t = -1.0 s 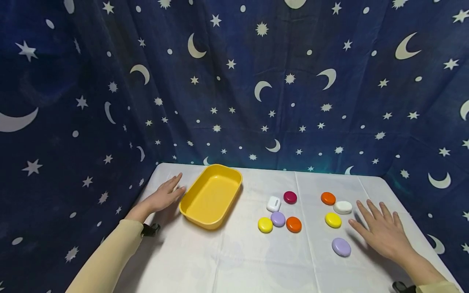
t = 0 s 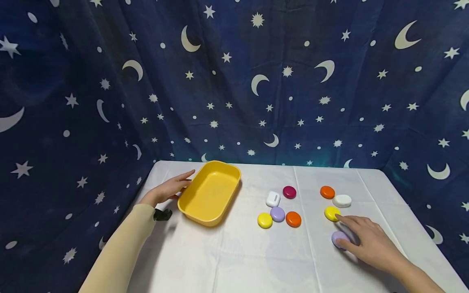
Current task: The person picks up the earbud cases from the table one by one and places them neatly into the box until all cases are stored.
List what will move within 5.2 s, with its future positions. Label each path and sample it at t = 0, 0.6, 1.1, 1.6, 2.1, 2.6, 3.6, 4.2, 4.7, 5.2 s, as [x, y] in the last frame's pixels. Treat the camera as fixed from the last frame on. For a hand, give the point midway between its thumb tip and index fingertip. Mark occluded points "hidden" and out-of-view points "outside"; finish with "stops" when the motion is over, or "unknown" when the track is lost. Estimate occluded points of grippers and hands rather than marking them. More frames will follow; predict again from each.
yellow plastic box: [210, 193] [210, 193] [214, 198] [219, 205] [224, 208] stops
round lavender earbud case: [339, 239] [339, 239] [339, 239] [339, 239] [341, 240] [340, 239] [295, 215] [260, 196] [238, 194] [229, 200]
left hand: [193, 177] [195, 180] [195, 189] [199, 197] [203, 198] stops
right hand: [339, 230] [344, 239] [345, 240] [345, 242] [344, 243] [343, 244] [297, 218] [261, 199] [239, 197] [230, 201]

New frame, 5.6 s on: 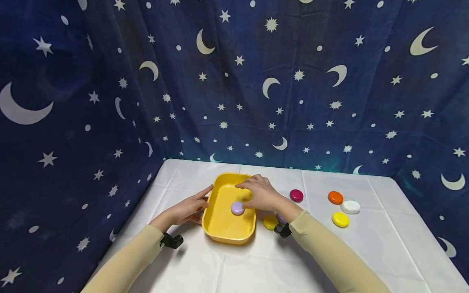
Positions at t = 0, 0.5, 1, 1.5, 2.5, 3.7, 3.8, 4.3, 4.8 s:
white oval earbud case: [350, 207] [350, 207] [350, 207] [350, 207] [350, 207] [349, 208] [349, 208] [349, 207] [341, 198]
right hand: [239, 198] [259, 194] [294, 196] [333, 201] [355, 208] [352, 210] [351, 210] [352, 210] [343, 200]

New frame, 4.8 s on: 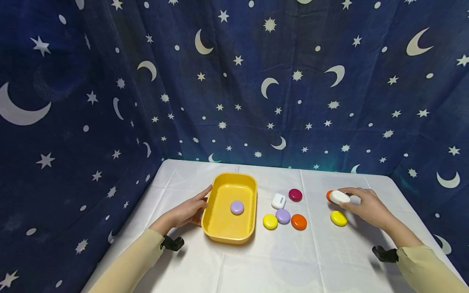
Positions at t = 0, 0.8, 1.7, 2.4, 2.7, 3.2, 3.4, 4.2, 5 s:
white oval earbud case: [339, 197] [280, 184] [238, 189] [224, 197] [222, 202] stops
right hand: [342, 199] [282, 186] [240, 192] [226, 200] [225, 197] [233, 191] [244, 189] [296, 186] [333, 187]

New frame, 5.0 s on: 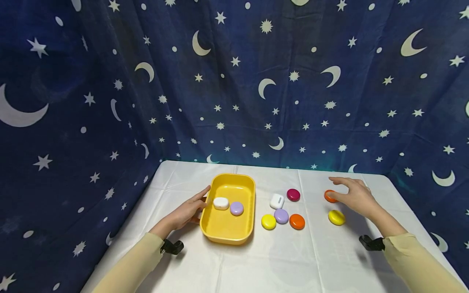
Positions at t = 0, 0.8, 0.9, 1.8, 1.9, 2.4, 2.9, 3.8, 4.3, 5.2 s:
round orange earbud case: [331, 196] [331, 196] [331, 196] [331, 196] [331, 196] [331, 195] [319, 188] [278, 185] [256, 187] [230, 204]
right hand: [331, 186] [336, 193] [335, 194] [335, 197] [335, 197] [335, 198] [322, 190] [280, 186] [257, 189] [231, 207]

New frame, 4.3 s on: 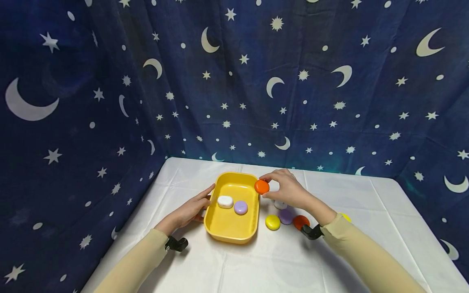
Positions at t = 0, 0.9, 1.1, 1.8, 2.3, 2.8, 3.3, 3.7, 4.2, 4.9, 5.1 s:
round orange earbud case: [262, 187] [235, 203] [232, 206] [228, 216] stops
right hand: [263, 189] [236, 206] [233, 209] [233, 207] [247, 200] [282, 192] [317, 192] [336, 201] [345, 214] [346, 222] [346, 222]

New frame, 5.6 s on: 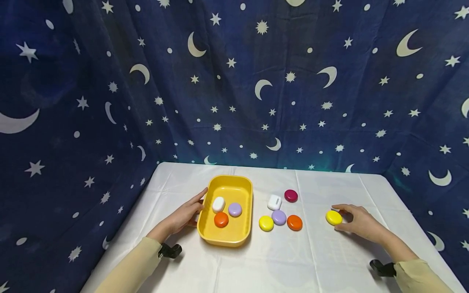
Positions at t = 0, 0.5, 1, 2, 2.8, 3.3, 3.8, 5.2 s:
round yellow earbud case: [333, 217] [334, 217] [333, 217] [288, 200] [247, 202] [236, 211] [233, 217] [238, 225]
right hand: [336, 220] [335, 220] [335, 220] [290, 203] [248, 206] [238, 214] [234, 221] [264, 199]

